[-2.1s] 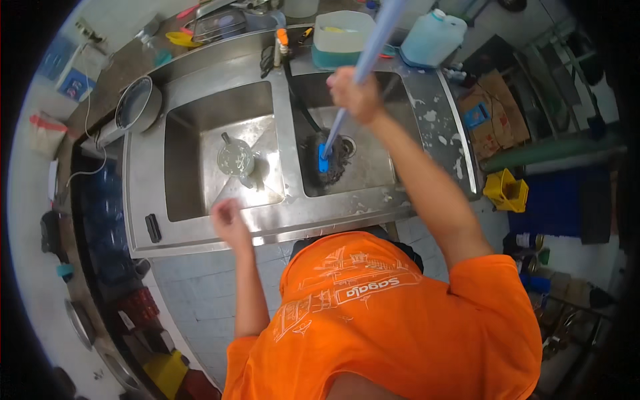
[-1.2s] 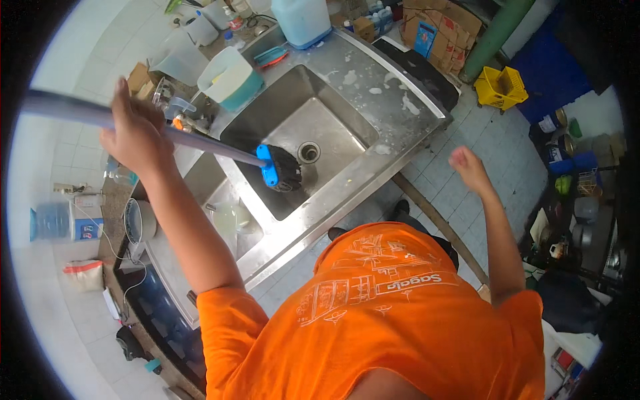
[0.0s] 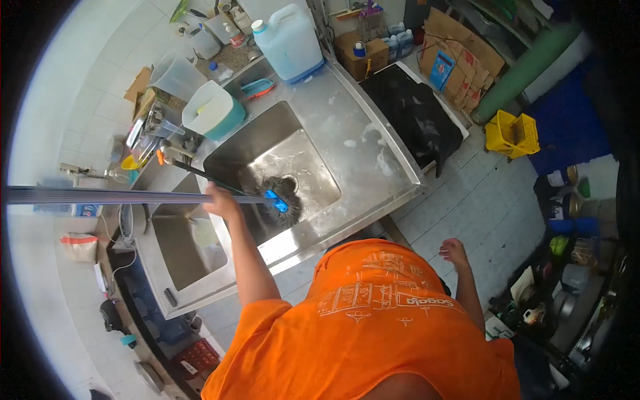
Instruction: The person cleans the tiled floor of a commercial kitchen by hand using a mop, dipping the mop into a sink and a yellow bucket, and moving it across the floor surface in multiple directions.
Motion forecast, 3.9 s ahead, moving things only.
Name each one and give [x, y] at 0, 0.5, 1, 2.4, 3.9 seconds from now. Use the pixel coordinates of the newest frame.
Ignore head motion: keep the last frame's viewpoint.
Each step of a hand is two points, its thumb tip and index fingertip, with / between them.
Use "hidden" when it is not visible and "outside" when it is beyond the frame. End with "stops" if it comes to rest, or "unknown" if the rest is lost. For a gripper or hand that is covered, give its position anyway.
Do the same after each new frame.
string mop with light blue handle: [190, 198] [194, 200] [203, 187] [190, 188] [203, 173]
left hand: [210, 177]/[221, 186] [206, 179]/[214, 187] [203, 176]/[207, 179] [134, 164]/[148, 182] [78, 138]/[84, 138]
right hand: [445, 241]/[444, 240] [445, 225]/[444, 223] [445, 242]/[448, 243] [470, 252]/[470, 254] [507, 260]/[505, 261]

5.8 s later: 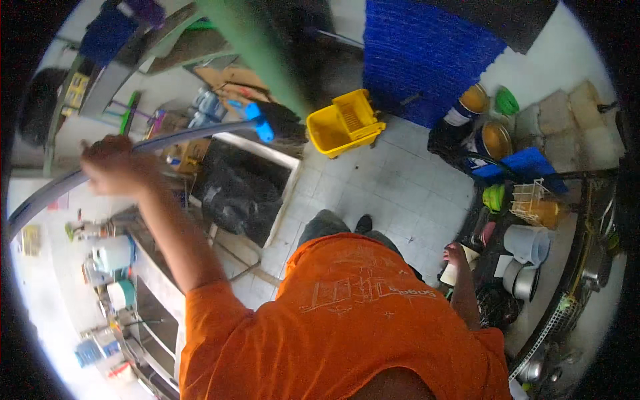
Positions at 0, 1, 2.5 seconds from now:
string mop with light blue handle: [170, 139] [312, 15] [380, 37]
left hand: [97, 142]/[99, 136] [332, 9]/[330, 18] [383, 36]/[380, 40]
right hand: [443, 244]/[443, 245] [459, 126]/[458, 126] unknown

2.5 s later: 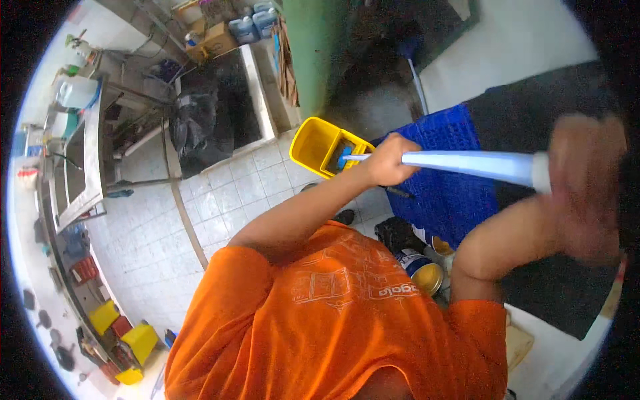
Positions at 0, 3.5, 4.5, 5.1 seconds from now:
string mop with light blue handle: [415, 159] [83, 270] [58, 319] [93, 301]
left hand: [418, 163]/[411, 161] [219, 333]/[222, 334] [125, 332]/[125, 333] [97, 327]/[103, 325]

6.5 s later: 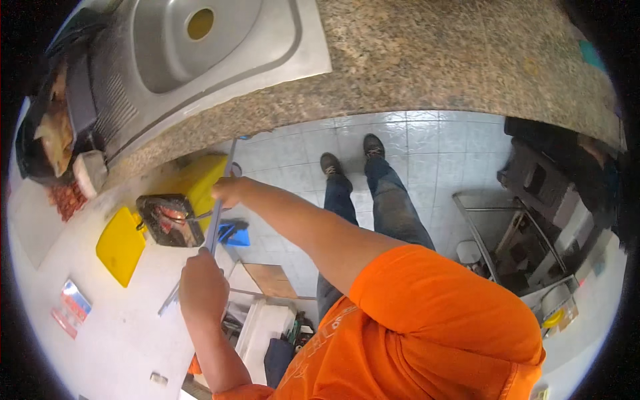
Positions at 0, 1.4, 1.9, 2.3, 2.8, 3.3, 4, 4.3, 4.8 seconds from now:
string mop with light blue handle: [220, 200] [201, 230] [364, 246] [398, 205] [250, 242] [403, 173] [229, 235] [402, 224] [324, 249]
left hand: [215, 273]/[205, 262] [183, 299]/[175, 298] [309, 312]/[309, 309] [338, 250]/[330, 243] [222, 333]/[217, 332] [353, 236]/[340, 234] [206, 320]/[202, 319] [338, 276]/[332, 261] [266, 306]/[260, 301]
right hand: [220, 208]/[224, 200] [206, 222]/[211, 218] [361, 222]/[361, 217] [386, 198]/[392, 192] [244, 237]/[245, 235] [402, 151]/[402, 146] [228, 218]/[229, 216] [392, 209]/[394, 208] [315, 237]/[313, 235]

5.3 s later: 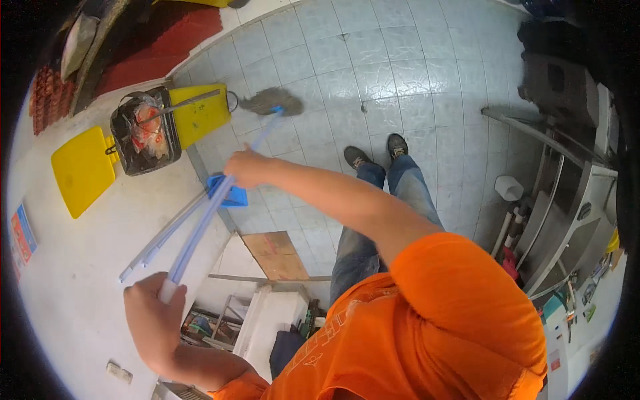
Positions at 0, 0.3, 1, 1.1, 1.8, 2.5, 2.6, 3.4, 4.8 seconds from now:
string mop with light blue handle: [232, 178] [393, 134] [244, 152] [241, 155] [434, 160] [347, 184] [388, 192] [279, 239] [430, 214]
left hand: [182, 286]/[173, 285] [336, 219]/[328, 204] [192, 267]/[178, 254] [196, 259]/[182, 246] [384, 231]/[369, 227] [309, 326]/[299, 307] [343, 313]/[339, 291] [282, 318]/[281, 319] [375, 260]/[378, 248]
right hand: [239, 178]/[238, 175] [389, 125]/[388, 121] [246, 147]/[239, 145] [241, 144]/[239, 142] [418, 143]/[418, 139] [331, 168]/[328, 162] [371, 173]/[370, 168] [269, 228]/[268, 225] [421, 193]/[424, 185]

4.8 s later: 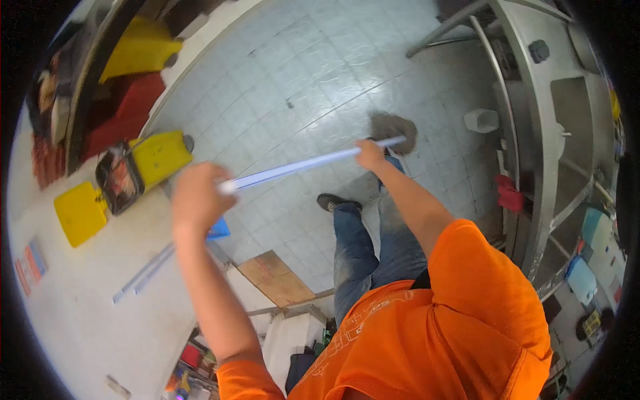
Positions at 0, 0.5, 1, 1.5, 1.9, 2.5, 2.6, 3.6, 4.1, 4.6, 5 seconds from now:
string mop with light blue handle: [350, 153] [409, 91] [382, 19] [455, 158] [466, 42] [468, 213] [463, 204] [494, 231] [401, 257] [362, 292] [431, 254]
left hand: [239, 196]/[233, 180] [364, 31]/[348, 16] unknown
right hand: [360, 150]/[361, 141] [382, 99]/[390, 108] [342, 46]/[340, 43] [429, 167]/[431, 164] [414, 49]/[414, 48] [455, 201]/[456, 206] [452, 191]/[453, 197] [478, 207]/[480, 204] [379, 234]/[380, 233] [344, 269]/[342, 267] [420, 231]/[425, 233]

